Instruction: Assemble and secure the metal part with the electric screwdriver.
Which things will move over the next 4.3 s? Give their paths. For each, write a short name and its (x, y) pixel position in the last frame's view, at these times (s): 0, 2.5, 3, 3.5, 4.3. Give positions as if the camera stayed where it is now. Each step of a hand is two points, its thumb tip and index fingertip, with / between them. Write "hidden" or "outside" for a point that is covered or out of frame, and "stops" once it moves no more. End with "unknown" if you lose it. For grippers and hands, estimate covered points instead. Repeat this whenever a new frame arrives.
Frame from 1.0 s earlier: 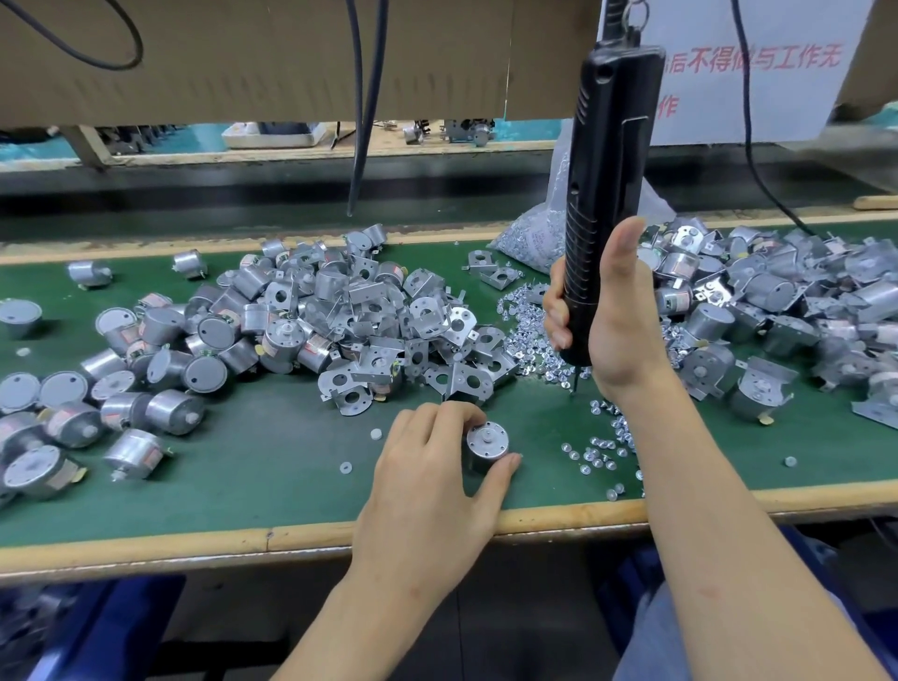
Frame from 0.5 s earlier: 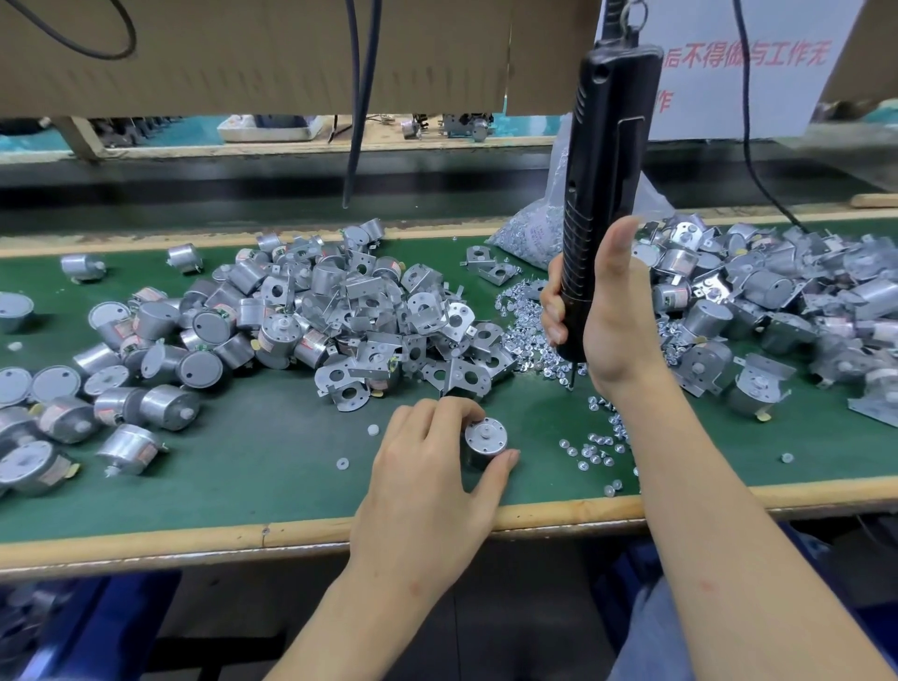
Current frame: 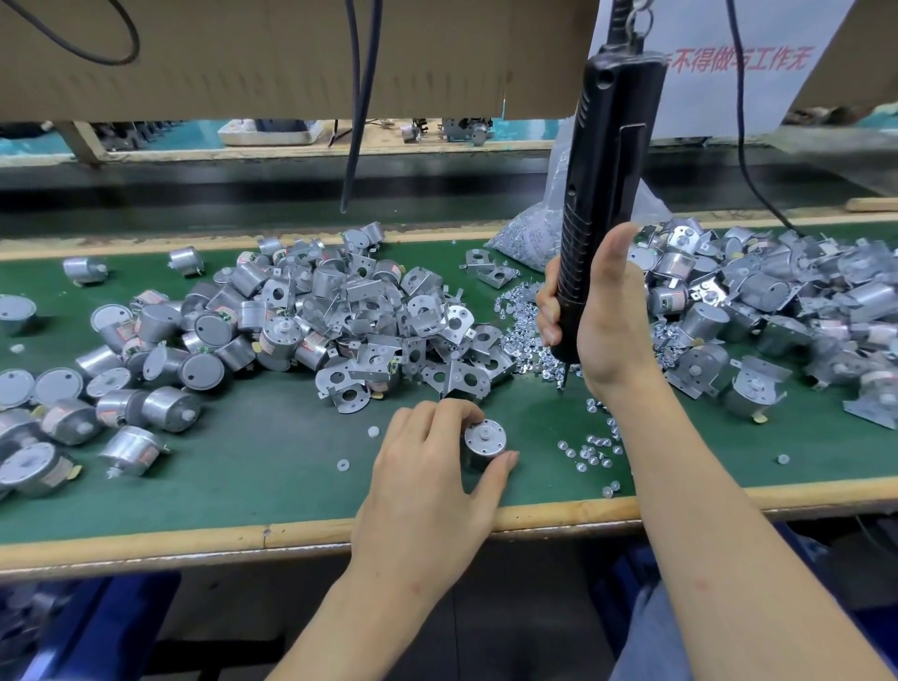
black electric screwdriver: (605, 199) hidden hidden (578, 199) (563, 218)
metal bracket with holes: (467, 381) (467, 381) (467, 381) (460, 391) (422, 436)

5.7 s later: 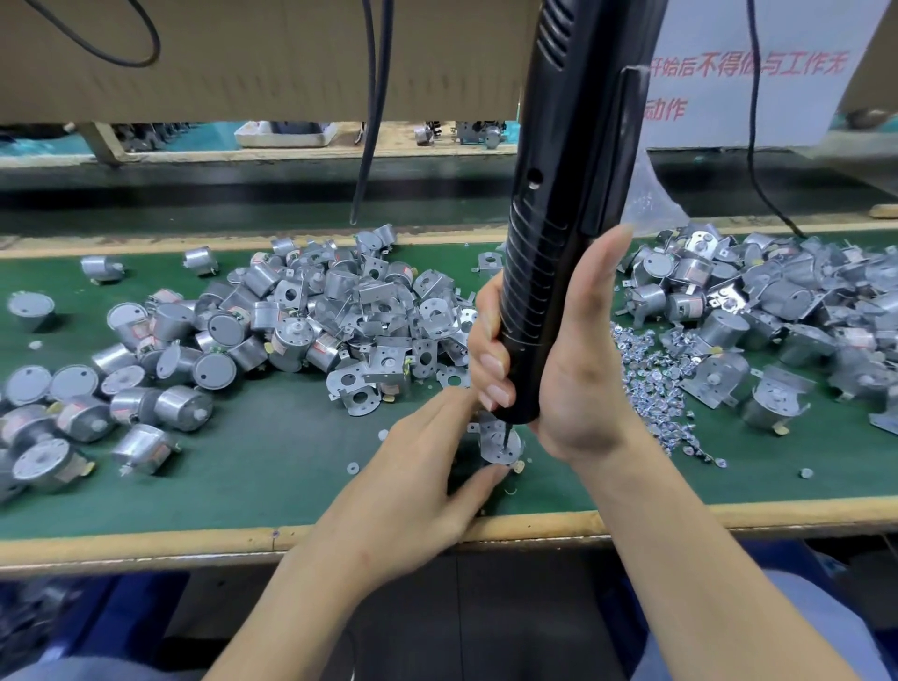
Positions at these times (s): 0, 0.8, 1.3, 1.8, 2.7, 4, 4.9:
black electric screwdriver: (572, 190) (564, 209) (560, 207) (628, 177) (598, 194) (552, 186) (528, 191)
small silver cylindrical motor: (495, 452) (495, 454) (496, 454) (482, 444) (470, 437) (483, 445) (487, 449)
metal bracket with holes: (498, 440) (499, 444) (500, 446) (486, 435) (472, 426) (490, 437) (495, 441)
left hand: (504, 463)/(497, 425) (507, 465)/(492, 438) (508, 466)/(491, 436) (497, 460)/(496, 398) (493, 451)/(477, 392) (500, 461)/(488, 405) (503, 455)/(489, 395)
right hand: (616, 240)/(493, 346) (599, 264)/(481, 367) (587, 260)/(486, 372) (685, 198)/(544, 296) (623, 218)/(544, 301) (592, 208)/(487, 306) (550, 219)/(457, 315)

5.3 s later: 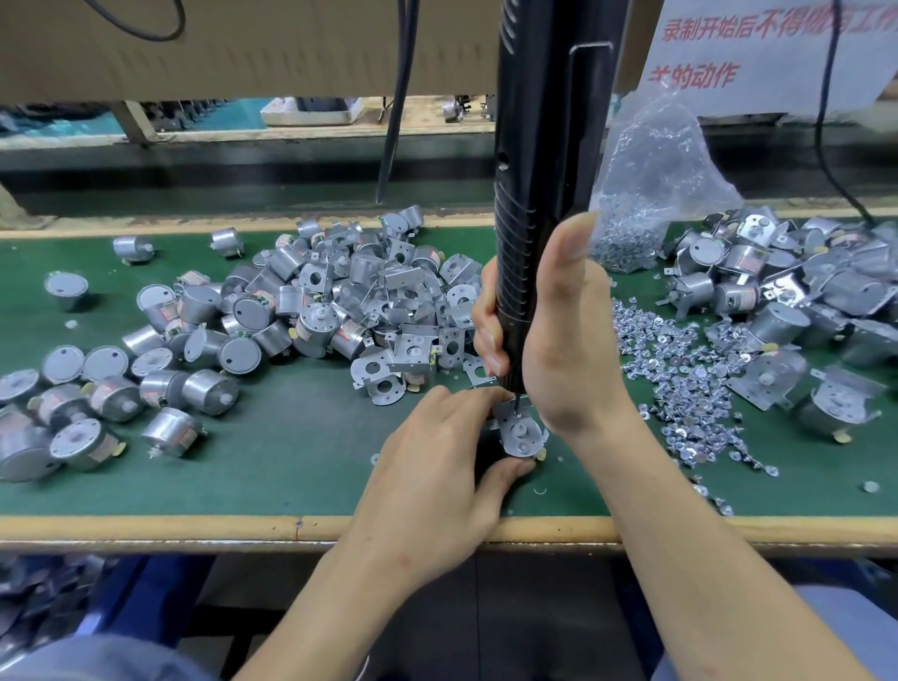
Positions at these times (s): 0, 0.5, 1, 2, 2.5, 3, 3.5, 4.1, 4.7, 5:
black electric screwdriver: (549, 168) (563, 167) (538, 139) (513, 96) (513, 96) (513, 96) (513, 96) (474, 52) (260, 127) (301, 94)
small silver cylindrical motor: (514, 442) (515, 441) (521, 447) (625, 448) (531, 424) (635, 365) hidden hidden hidden hidden
metal bracket with holes: (521, 431) (523, 431) (527, 436) (629, 437) (536, 414) (647, 354) hidden hidden hidden hidden
left hand: (531, 451)/(517, 401) (530, 453)/(521, 406) (540, 463)/(532, 410) (633, 478)/(632, 373) (554, 450)/(533, 382) (644, 413)/(637, 300) (458, 376)/(443, 351) (234, 387)/(157, 362) (257, 388)/(196, 368) (266, 392)/(216, 363)
right hand: (578, 212)/(493, 326) (582, 196)/(502, 325) (524, 349)/(536, 342) (630, 432)/(615, 423) (596, 211)/(593, 204) (654, 357)/(615, 366) (591, 128)/(576, 157) (423, 21)/outside outside/(270, 51) outside/(330, 42)

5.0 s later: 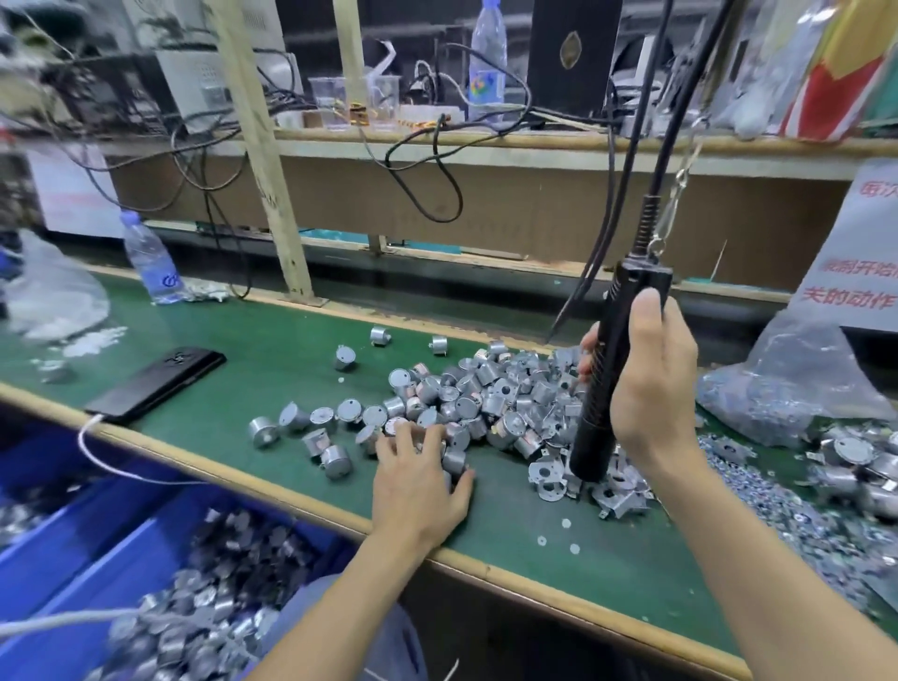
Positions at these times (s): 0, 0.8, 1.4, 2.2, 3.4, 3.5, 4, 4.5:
black electric screwdriver: (616, 368) (774, 361) (809, 393) (790, 401) (784, 405) (782, 403) (778, 404) (762, 389)
small silver cylindrical motor: hidden hidden (672, 533) (665, 549) stops
left hand: (470, 468)/(440, 438) (525, 464)/(522, 438) (698, 548)/(676, 510) (677, 573)/(670, 532) (687, 569)/(673, 529) (685, 567)/(673, 530) (682, 570)/(670, 526) (683, 571)/(666, 521)
right hand: (648, 289)/(612, 322) (820, 319)/(732, 343) (849, 358)/(745, 407) (808, 353)/(745, 423) (797, 357)/(736, 429) (789, 357)/(736, 429) (783, 356)/(729, 429) (795, 367)/(700, 410)

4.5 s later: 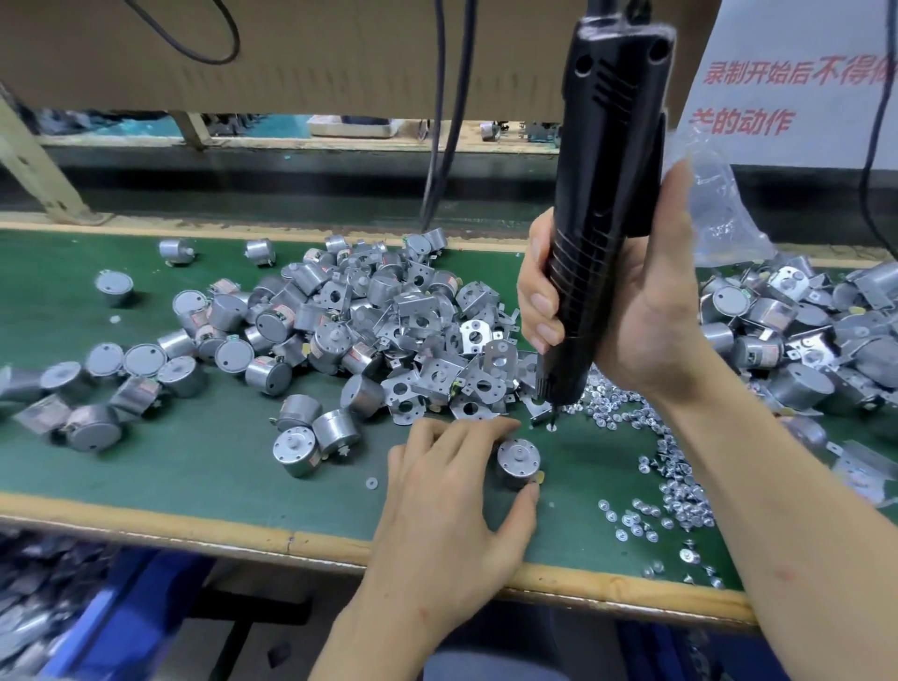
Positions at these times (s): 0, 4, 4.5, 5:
black electric screwdriver: (600, 208) hidden hidden (605, 244)

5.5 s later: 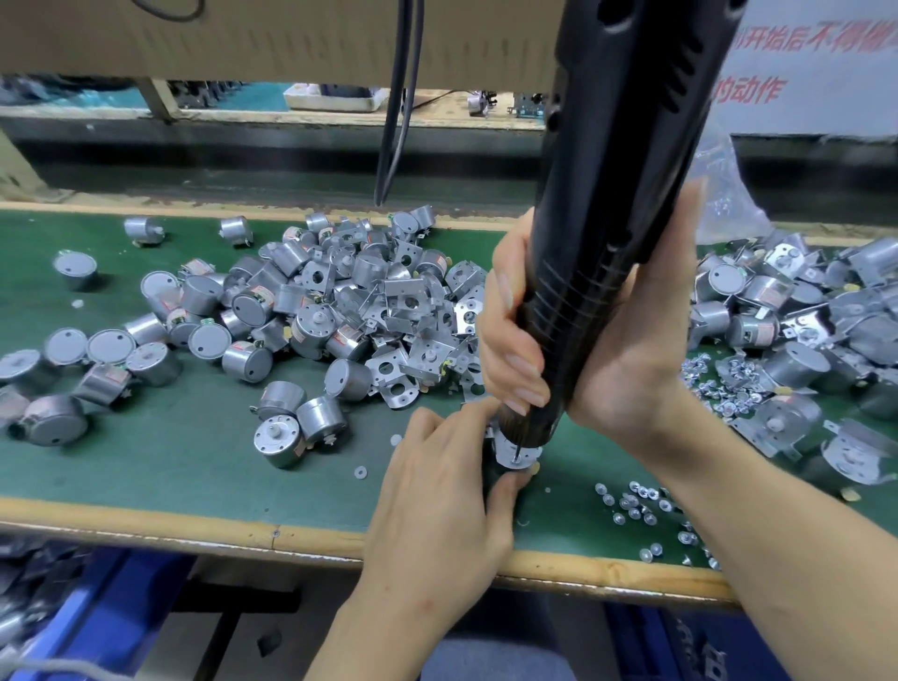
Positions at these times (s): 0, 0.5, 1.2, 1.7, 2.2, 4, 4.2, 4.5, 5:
black electric screwdriver: (608, 204) (600, 213) (625, 187) (616, 207) (617, 205) hidden (586, 175) (571, 176) (564, 188)
metal bracket with holes: (516, 448) (517, 446) (506, 435) (505, 433) (505, 433) (512, 441) stops
left hand: (527, 469)/(517, 435) (531, 467)/(519, 429) (523, 460)/(503, 406) stops
right hand: (661, 165)/(513, 300) (677, 190)/(502, 309) (669, 147)/(556, 237) (649, 152)/(557, 257) (650, 153)/(556, 260) unknown

